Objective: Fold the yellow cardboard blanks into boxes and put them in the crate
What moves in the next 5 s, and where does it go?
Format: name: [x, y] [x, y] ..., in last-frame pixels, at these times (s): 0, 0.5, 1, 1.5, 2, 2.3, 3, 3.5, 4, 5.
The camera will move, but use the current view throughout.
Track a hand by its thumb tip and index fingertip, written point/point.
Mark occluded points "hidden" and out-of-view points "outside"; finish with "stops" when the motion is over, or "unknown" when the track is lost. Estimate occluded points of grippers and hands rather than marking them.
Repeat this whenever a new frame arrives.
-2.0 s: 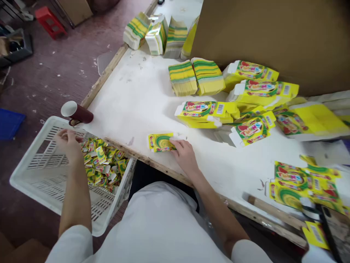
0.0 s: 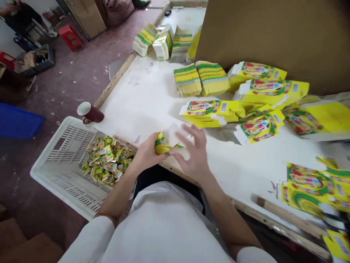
yellow cardboard box blank: [162, 145] [168, 149] [166, 146] [164, 143] hidden hidden hidden hidden hidden hidden
yellow cardboard box blank: [164, 133] [164, 133] [164, 133] [164, 133] [165, 138] [165, 139] [148, 140] [163, 144] [170, 152] [164, 144]
left hand: [169, 154]/[165, 134] [171, 155]/[170, 140] [166, 155]/[162, 139] [164, 151]/[163, 137] [125, 151]/[115, 141] [154, 147]/[143, 135] [132, 141]/[154, 132] [157, 151]/[145, 123] [175, 161]/[173, 138] [163, 152]/[162, 137]
right hand: [170, 150]/[171, 134] [172, 142]/[163, 135] [171, 148]/[168, 134] [166, 149]/[163, 143] [174, 145]/[171, 135] [174, 147]/[172, 136] [155, 156]/[155, 144] [177, 145]/[168, 143] [171, 143]/[164, 133] [170, 153]/[163, 150]

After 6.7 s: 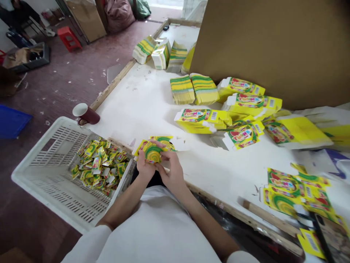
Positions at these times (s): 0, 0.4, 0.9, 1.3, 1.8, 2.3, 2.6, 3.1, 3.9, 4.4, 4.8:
yellow cardboard box blank: [150, 151] [144, 149] [163, 150] [162, 151] [167, 161] [169, 161] [166, 157] [152, 152] [111, 155] hidden hidden
yellow cardboard box blank: [163, 142] [163, 142] [163, 142] [163, 142] [163, 142] [163, 142] [163, 142] [163, 142] [163, 142] [163, 142] [149, 143]
left hand: [140, 147]/[154, 143] [135, 143]/[147, 144] [154, 145]/[157, 145] [162, 164]/[152, 135] [169, 167]/[169, 148] [165, 168]/[169, 155] [163, 160]/[163, 143] [136, 139]/[140, 138] [104, 147]/[100, 144] [138, 141]/[121, 131] [135, 138]/[147, 134]
right hand: [158, 163]/[159, 153] [153, 165]/[153, 154] [167, 157]/[163, 152] [176, 153]/[166, 152] [171, 153]/[167, 143] [172, 156]/[165, 144] [166, 160]/[160, 147] [156, 160]/[153, 150] [151, 163]/[155, 143] [169, 151]/[170, 139] [152, 160]/[155, 142]

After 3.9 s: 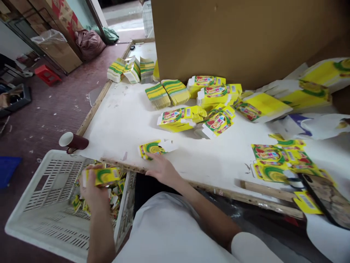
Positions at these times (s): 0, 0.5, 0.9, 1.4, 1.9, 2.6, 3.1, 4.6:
yellow cardboard box blank: [151, 149] [152, 150] [135, 154] [141, 157] [148, 157] [154, 162] [142, 155] hidden
left hand: [95, 169]/[92, 167] [127, 155]/[110, 150] [122, 153]/[133, 146] [134, 155]/[135, 154] [156, 166]/[148, 149] [157, 165]/[142, 144] [123, 147]/[128, 147] [133, 157]/[123, 154]
right hand: [145, 173]/[145, 153] [161, 156]/[159, 144] [144, 169]/[142, 152] [147, 158]/[144, 156] [151, 161]/[154, 140] [152, 162]/[148, 148] [150, 165]/[144, 152] [162, 156]/[157, 147]

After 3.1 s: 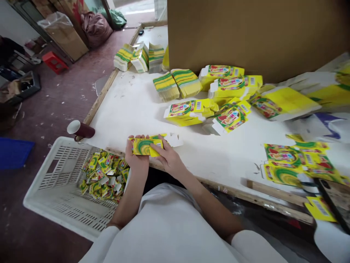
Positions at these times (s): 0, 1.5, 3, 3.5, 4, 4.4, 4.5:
yellow cardboard box blank: [155, 137] [155, 143] [157, 151] [159, 154] [149, 148] stops
left hand: [128, 139]/[132, 138] [138, 149]/[128, 146] [165, 159]/[157, 141] [163, 163]/[165, 150] [139, 144]/[138, 141] [129, 141]/[136, 139] [130, 142]/[137, 140]
right hand: [155, 157]/[149, 144] [166, 149]/[162, 140] [162, 147]/[171, 126] [156, 163]/[154, 141] [157, 156]/[154, 145] [153, 156]/[152, 145] [151, 156]/[153, 137]

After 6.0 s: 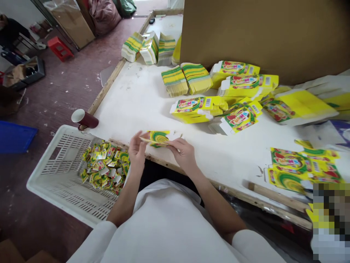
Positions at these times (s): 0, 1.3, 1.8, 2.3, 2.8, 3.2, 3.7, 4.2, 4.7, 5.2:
yellow cardboard box blank: [159, 136] [159, 136] [159, 136] [156, 140] [153, 139] [154, 148] [165, 155] [159, 139] [152, 144] [152, 142]
left hand: [145, 142]/[142, 134] [139, 138]/[141, 135] [133, 138]/[139, 139] [142, 151]/[128, 142] [147, 139]/[151, 136] [160, 154]/[143, 129] [166, 160]/[165, 149] [160, 145]/[140, 132] [148, 138]/[146, 132] [147, 137]/[148, 134]
right hand: [168, 144]/[163, 144] [157, 154]/[156, 137] [154, 154]/[157, 134] [164, 151]/[165, 140] [159, 148]/[160, 141] [168, 145]/[161, 147] [163, 149]/[153, 146] [171, 137]/[171, 127] [160, 151]/[161, 134] [157, 152]/[157, 138]

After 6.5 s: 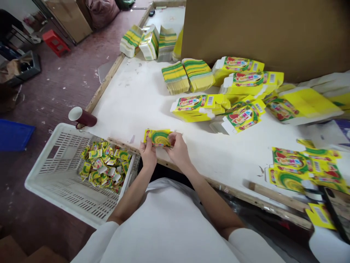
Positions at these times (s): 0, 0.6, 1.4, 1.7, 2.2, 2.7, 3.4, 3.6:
yellow cardboard box blank: [157, 137] [149, 142] [154, 145] [151, 145] [154, 139] [157, 142] stops
left hand: [148, 136]/[146, 129] [139, 136]/[149, 129] [151, 142]/[149, 132] [149, 143]/[153, 131] [145, 136]/[150, 125] [152, 140]/[157, 132] stops
right hand: [164, 147]/[168, 138] [154, 154]/[159, 143] [158, 146]/[167, 140] [161, 145]/[169, 138] [158, 148]/[164, 132] [161, 146]/[167, 129] stops

